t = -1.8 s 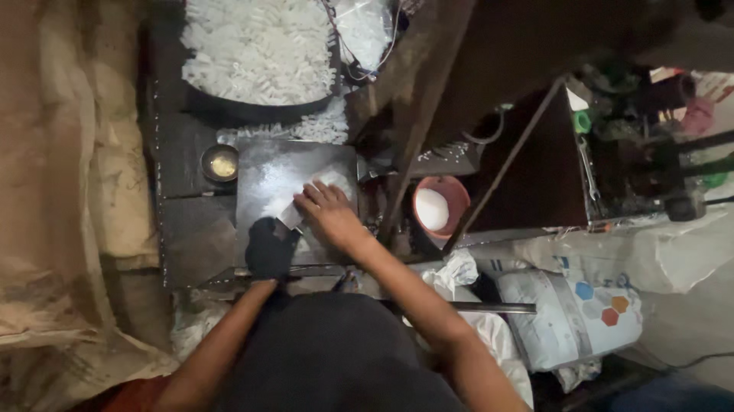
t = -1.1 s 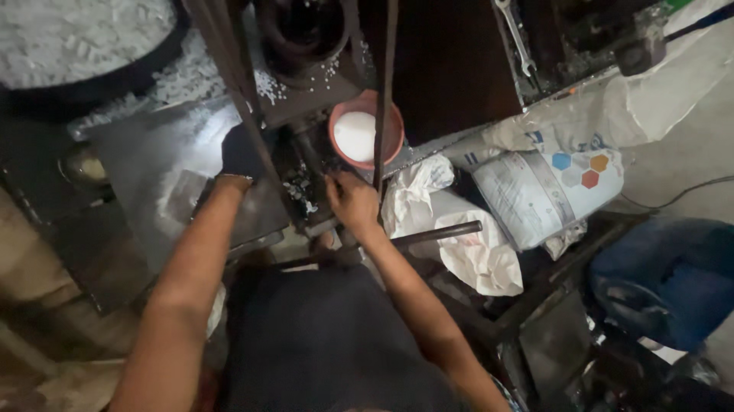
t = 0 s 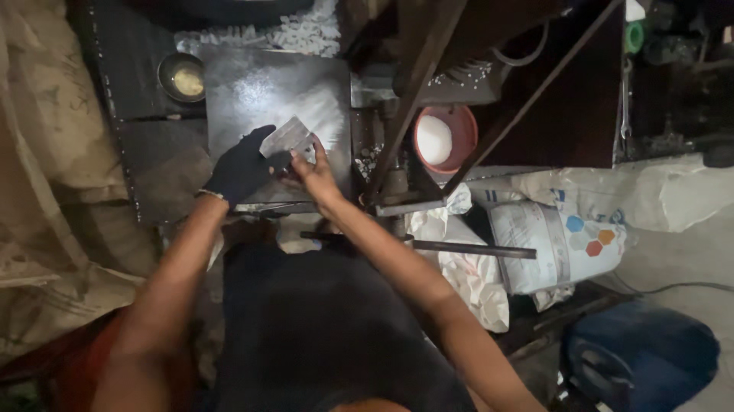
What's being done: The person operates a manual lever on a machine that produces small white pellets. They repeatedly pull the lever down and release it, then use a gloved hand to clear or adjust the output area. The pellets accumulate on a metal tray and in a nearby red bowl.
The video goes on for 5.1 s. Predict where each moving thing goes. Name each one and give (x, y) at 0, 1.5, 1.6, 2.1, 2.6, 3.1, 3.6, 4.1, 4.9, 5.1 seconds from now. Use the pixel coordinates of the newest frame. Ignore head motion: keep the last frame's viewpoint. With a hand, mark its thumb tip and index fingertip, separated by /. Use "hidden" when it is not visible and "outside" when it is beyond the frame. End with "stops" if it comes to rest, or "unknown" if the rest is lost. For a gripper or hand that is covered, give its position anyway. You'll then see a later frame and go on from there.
metal mold block with pins: (288, 142) (356, 61) (355, 67) (370, 83) (384, 97) stops
steel T-bar vise handle: (413, 245) (413, 245) (413, 245) (413, 245) (405, 249) (371, 234) (391, 242) (401, 245) (415, 241) (415, 241)
left hand: (280, 161)/(268, 129) (356, 90)/(333, 50) (357, 88)/(334, 48) (375, 77)/(373, 63) (291, 167)/(297, 164) (301, 257)/(297, 239) (310, 252)/(303, 242) (337, 250)/(337, 231) (398, 160)/(402, 157) (393, 158)/(394, 154)
right hand: (292, 155)/(313, 137) (415, 157)/(418, 156) (416, 157)/(419, 155) (422, 154)/(423, 151) (443, 248)/(452, 237) (391, 222)/(381, 229) (526, 197)/(513, 206) (497, 193)/(500, 204) outside outside

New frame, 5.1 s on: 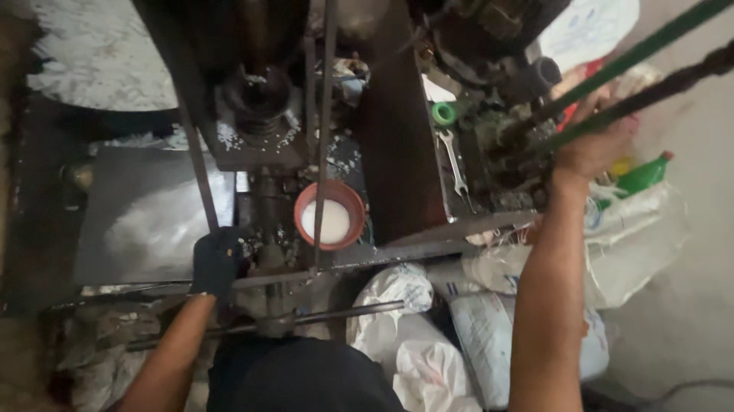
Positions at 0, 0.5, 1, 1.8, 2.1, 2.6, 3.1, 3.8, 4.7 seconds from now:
steel T-bar vise handle: (273, 324) (273, 324) (273, 324) (273, 324) (273, 324) (280, 329) (291, 332) (284, 316) (302, 328)
black control lever: (573, 154) (573, 160) (571, 164) (580, 174) (589, 198) (588, 212) (601, 184) stops
left hand: (233, 236)/(242, 234) (238, 236)/(248, 237) (240, 234)/(251, 236) (238, 234)/(244, 243) (233, 234)/(237, 233) (195, 335)/(194, 312) (200, 340)/(196, 326) (220, 334)/(221, 331) (184, 253)/(191, 248)
right hand: (591, 96)/(588, 112) (591, 104)/(594, 107) (596, 104)/(588, 110) (575, 133)/(582, 145) (609, 185)/(600, 205) (617, 193)/(611, 192) (419, 289)/(409, 297) (273, 330)/(273, 352) (261, 223)/(254, 235)

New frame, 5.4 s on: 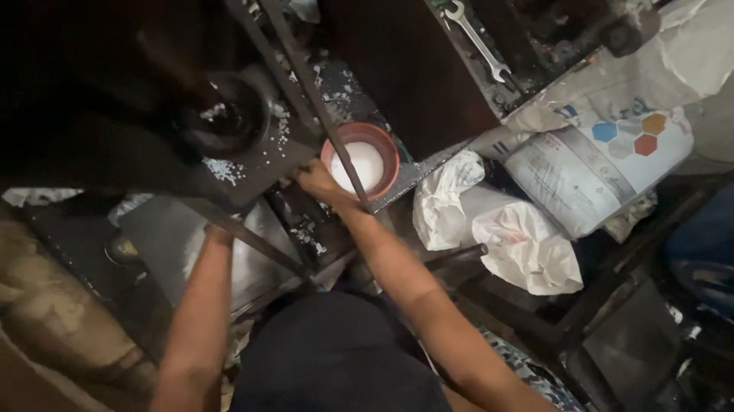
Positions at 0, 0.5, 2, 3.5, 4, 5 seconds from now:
metal mold block with pins: hidden (203, 246) (192, 273) hidden (202, 271) (239, 253)
left hand: (251, 192)/(234, 178) (222, 250)/(180, 249) (182, 306)/(188, 300) (254, 196)/(250, 193) (223, 291)/(172, 253) (251, 277)/(217, 233)
right hand: (291, 169)/(286, 165) (292, 160)/(288, 156) (203, 304)/(213, 249) (314, 229)/(318, 223) (321, 223)/(318, 212) (314, 225)/(322, 223)

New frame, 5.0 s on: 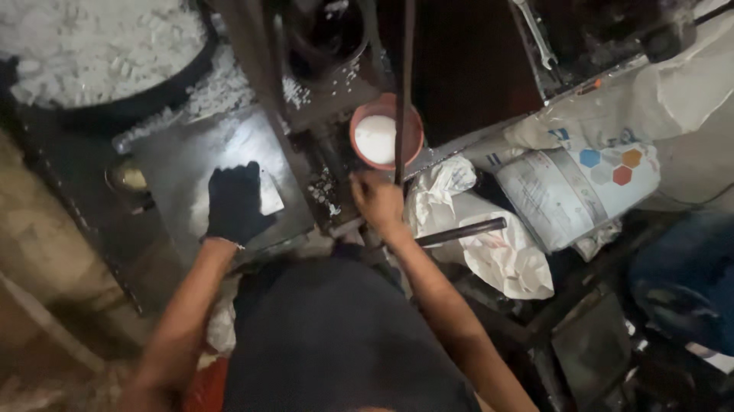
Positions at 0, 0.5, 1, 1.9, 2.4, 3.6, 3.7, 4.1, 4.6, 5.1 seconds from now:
metal mold block with pins: (266, 192) (273, 190) (212, 209) (211, 206) (198, 222) (198, 222) (198, 222) (198, 222) (213, 225) (227, 227)
white molded plastic piece: hidden hidden hidden (250, 220) (168, 90) hidden hidden hidden hidden hidden
left hand: (280, 216)/(256, 164) (276, 204)/(269, 175) (191, 184)/(195, 185) (193, 194)/(191, 190) (200, 235)/(174, 212) (253, 246)/(248, 237) (263, 231)/(258, 219) (280, 160)/(269, 146) (254, 245)/(247, 237) (203, 254)/(199, 245)
right hand: (351, 176)/(357, 176) (352, 178)/(355, 176) (258, 231)/(257, 223) (267, 221)/(264, 222) (184, 103)/(186, 115) (291, 208)/(288, 202) (308, 192)/(310, 187) (338, 196)/(343, 194) (287, 263)/(279, 253) (254, 235)/(264, 206)

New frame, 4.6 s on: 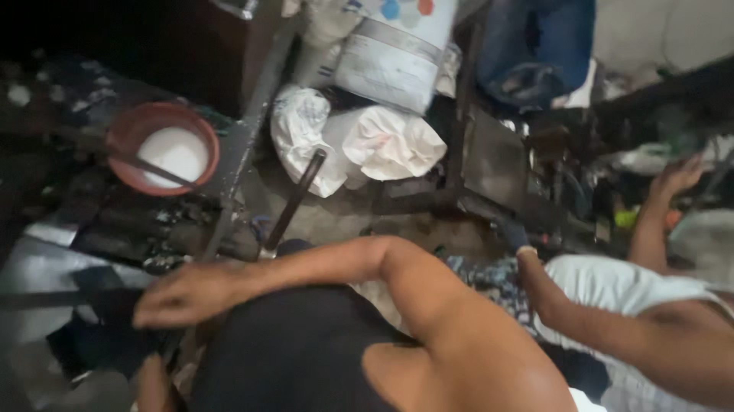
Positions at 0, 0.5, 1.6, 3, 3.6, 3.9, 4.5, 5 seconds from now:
metal mold block with pins: (61, 339) (80, 329) (56, 311) hidden hidden (55, 198) stops
steel T-bar vise handle: (275, 235) (275, 235) (275, 235) (275, 235) (272, 266) (275, 233) (274, 238) (268, 249)
left hand: (128, 320)/(115, 318) (75, 374)/(66, 367) (72, 325)/(12, 315) (88, 277)/(70, 265) (158, 350)/(148, 336) (201, 347)/(189, 332) (232, 329)/(220, 327) (244, 322)/(232, 308)
right hand: (156, 323)/(142, 321) (125, 307)/(115, 272) (178, 210)/(173, 200) (161, 203)/(178, 205) (294, 201)/(296, 189) (282, 205)/(283, 215) (337, 77)/(334, 93) (302, 95)/(319, 102)

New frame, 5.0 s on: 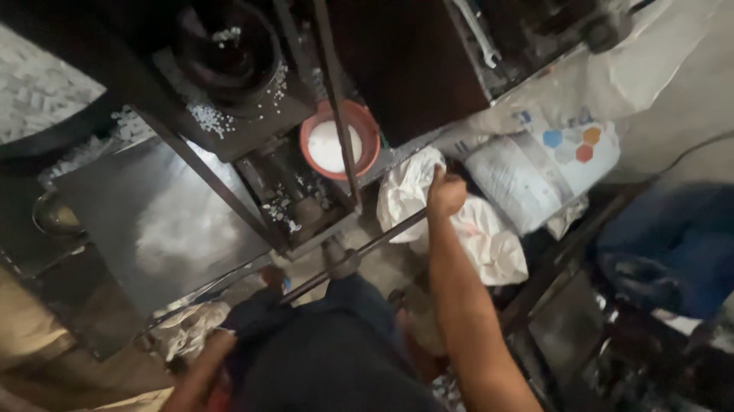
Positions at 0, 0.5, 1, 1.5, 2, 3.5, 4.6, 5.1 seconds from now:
black control lever: hidden outside outside outside outside (652, 35) (670, 1) (670, 1)
left hand: (287, 308)/(283, 291) (278, 200)/(286, 204) (279, 210)/(285, 204) (279, 205)/(287, 203) (279, 199)/(290, 210) (277, 208)/(279, 203) (286, 208)/(293, 210) (293, 205)/(291, 201)
right hand: (436, 165)/(444, 177) (567, 95)/(587, 78) outside outside outside (709, 13)/(697, 35) (557, 71)/(577, 53) (331, 144)/(325, 139)

